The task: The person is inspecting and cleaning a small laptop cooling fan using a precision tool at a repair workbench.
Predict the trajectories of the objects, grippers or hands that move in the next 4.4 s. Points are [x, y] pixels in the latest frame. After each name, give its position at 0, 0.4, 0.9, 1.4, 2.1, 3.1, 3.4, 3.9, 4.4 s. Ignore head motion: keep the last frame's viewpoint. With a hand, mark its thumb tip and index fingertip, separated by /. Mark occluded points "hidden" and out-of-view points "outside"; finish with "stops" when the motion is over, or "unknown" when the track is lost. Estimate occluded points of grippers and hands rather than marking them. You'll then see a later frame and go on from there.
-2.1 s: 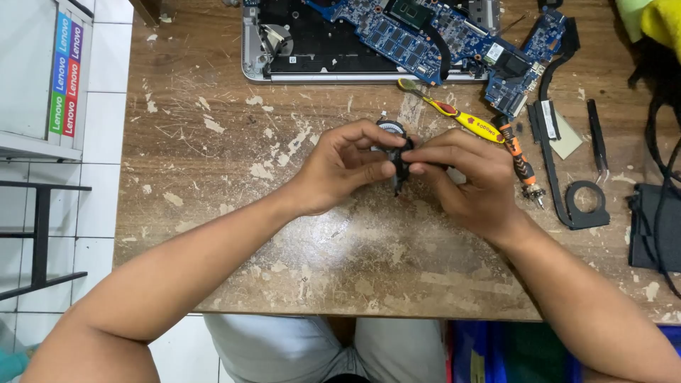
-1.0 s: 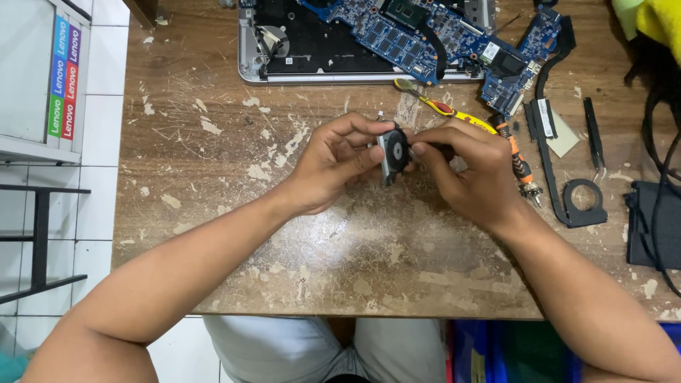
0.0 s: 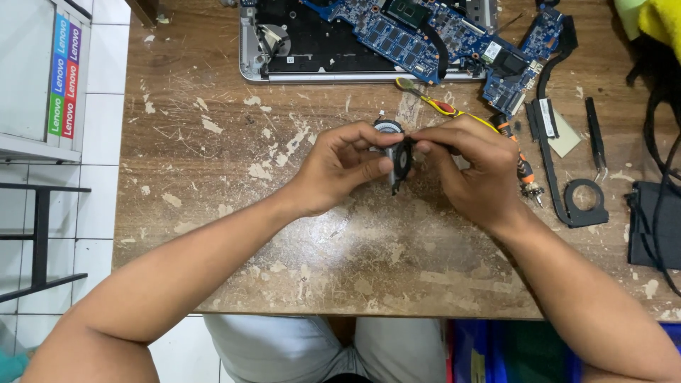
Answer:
small black laptop cooling fan: [401, 163] [393, 146] [387, 153] [381, 167] [384, 172] [384, 172] [383, 171] [387, 170] [389, 165]
thin black cleaning tool: [447, 149] [442, 153] [443, 155] [441, 158] [439, 169] hidden hidden [443, 165] [443, 158]
left hand: [395, 164]/[403, 141] [378, 136]/[393, 117] [372, 131]/[404, 124] [374, 135]/[410, 148] [383, 141]/[406, 171] [382, 145]/[407, 170] [381, 144]/[403, 171] [383, 141]/[413, 159] [379, 143]/[417, 142]
right hand: [418, 137]/[411, 134] [420, 144]/[412, 141] [421, 146]/[413, 144] [417, 150]/[411, 148] [411, 157]/[407, 157] [403, 176]/[393, 172] [397, 166]/[394, 163] [414, 154]/[411, 146] [419, 147]/[414, 146]

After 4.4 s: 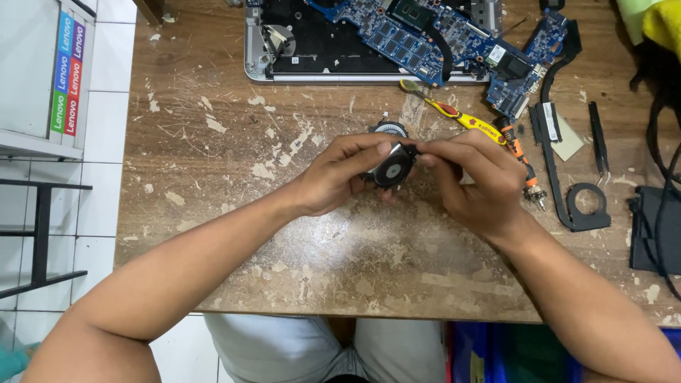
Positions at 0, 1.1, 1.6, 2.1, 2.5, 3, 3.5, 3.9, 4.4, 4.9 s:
thin black cleaning tool: [447, 161] hidden hidden hidden hidden hidden [447, 165] [446, 170] [445, 177] [449, 164]
left hand: [384, 145]/[421, 144] [383, 139]/[415, 133] [385, 141]/[410, 132] [389, 147]/[414, 136] [393, 150]/[418, 135] [389, 147]/[411, 133] [386, 146]/[411, 134] [384, 148]/[403, 130] stops
right hand: [423, 149]/[418, 148] [403, 174]/[396, 173] [400, 173]/[395, 172] [402, 172]/[395, 172] [401, 173]/[398, 172] [401, 170]/[399, 167] [416, 155]/[411, 151] [398, 175]/[392, 176] [409, 160]/[403, 161] [416, 152]/[409, 150]

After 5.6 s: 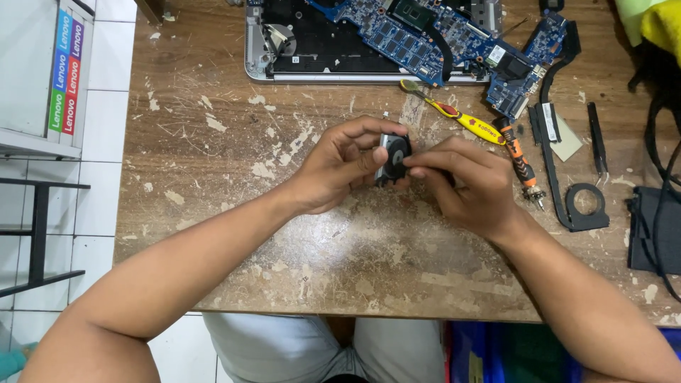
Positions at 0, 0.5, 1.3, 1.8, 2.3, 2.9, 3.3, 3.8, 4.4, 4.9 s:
small black laptop cooling fan: [394, 157] [396, 164] [397, 166] [397, 167] [393, 175] [392, 164] [394, 158] [394, 161] [399, 174] [394, 161]
thin black cleaning tool: [445, 174] [446, 162] [448, 158] [446, 168] [445, 166] [445, 163] [442, 159] [438, 172] [445, 169] [436, 186]
left hand: [387, 150]/[405, 127] [392, 152]/[409, 130] [397, 160]/[413, 136] [398, 159]/[415, 137] [390, 153]/[418, 150] [390, 156]/[408, 132] [395, 163]/[402, 129] [398, 172]/[403, 137] [404, 181]/[412, 146] [391, 151]/[404, 128]
right hand: [410, 162]/[405, 161] [416, 154]/[409, 151] [421, 149]/[416, 146] [413, 156]/[410, 154] [410, 170]/[405, 168] [414, 151]/[407, 149] [416, 146]/[407, 149] [407, 169]/[401, 170] [413, 158]/[410, 153] [400, 175]/[393, 175]

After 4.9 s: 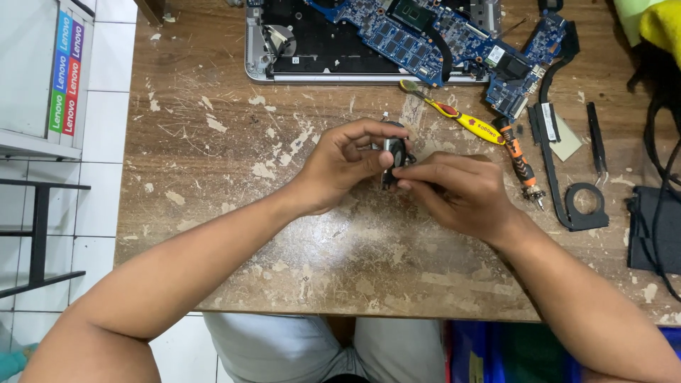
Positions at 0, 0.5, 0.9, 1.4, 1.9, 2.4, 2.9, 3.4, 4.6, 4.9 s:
thin black cleaning tool: [435, 186] [435, 184] [435, 179] [436, 173] [437, 167] [440, 164] [442, 160] [446, 164] [446, 168] [447, 172]
left hand: [391, 151]/[403, 128] [388, 145]/[402, 123] [381, 137]/[401, 123] [377, 131]/[402, 123] [378, 134]/[405, 128] [382, 140]/[409, 133] [386, 142]/[414, 138] [391, 148]/[417, 142] [391, 145]/[421, 144] [389, 148]/[419, 150]
right hand: [400, 175]/[393, 175] [400, 173]/[392, 173] [400, 169]/[394, 169] [402, 162]/[397, 159] [408, 155]/[403, 154] [412, 150]/[405, 148] [414, 149]/[409, 147] [414, 149]/[406, 149] [416, 157]/[414, 154] [417, 156]/[409, 154]

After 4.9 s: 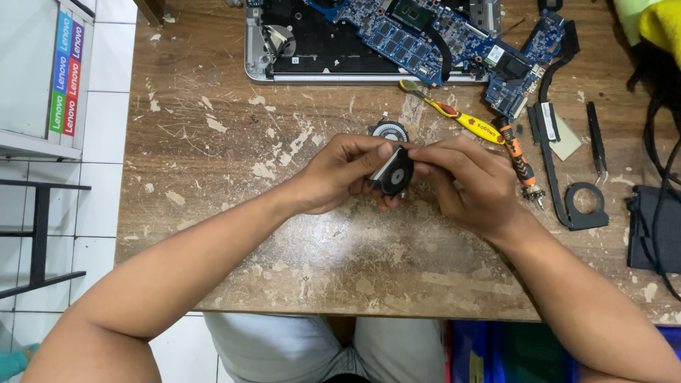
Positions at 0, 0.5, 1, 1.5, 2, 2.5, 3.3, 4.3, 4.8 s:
small black laptop cooling fan: [394, 173] [394, 168] [395, 165] [398, 166] [400, 164] [400, 164] [397, 154] [393, 162] [392, 164]
thin black cleaning tool: [447, 171] [444, 162] [442, 162] [436, 159] [433, 161] [433, 162] [437, 174] hidden hidden
left hand: [389, 148]/[419, 149] [388, 147]/[416, 142] [390, 158]/[409, 136] [396, 170]/[403, 138] [400, 179]/[403, 149] [403, 181]/[404, 151] [396, 160]/[394, 132] [386, 151]/[397, 134] [390, 151]/[405, 137]
right hand: [416, 155]/[409, 154] [417, 152]/[411, 152] [419, 149]/[413, 148] [417, 154]/[410, 153] [415, 168]/[408, 172] [411, 169]/[404, 174] [416, 172]/[413, 172] [399, 173]/[395, 172] [413, 167]/[406, 168]

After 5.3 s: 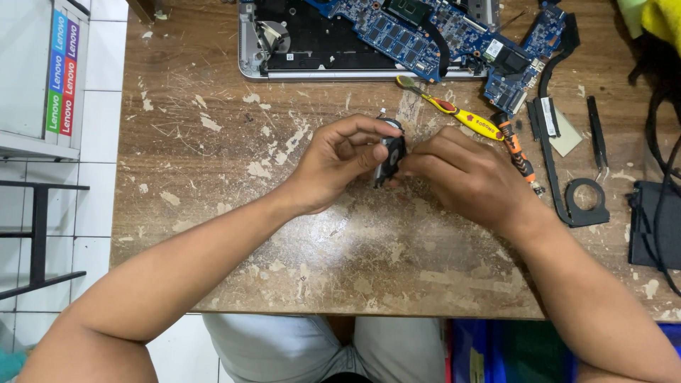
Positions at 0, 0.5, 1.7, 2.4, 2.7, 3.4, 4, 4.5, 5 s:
thin black cleaning tool: hidden hidden hidden [445, 144] [443, 143] [445, 158] [443, 154] hidden hidden
right hand: [411, 166]/[404, 169] [401, 171]/[392, 177] [414, 165]/[402, 171] [427, 144]/[427, 136] [423, 141]/[425, 133] [419, 145]/[412, 145] [419, 142]/[413, 141] [414, 152]/[411, 148] [405, 162]/[404, 156]

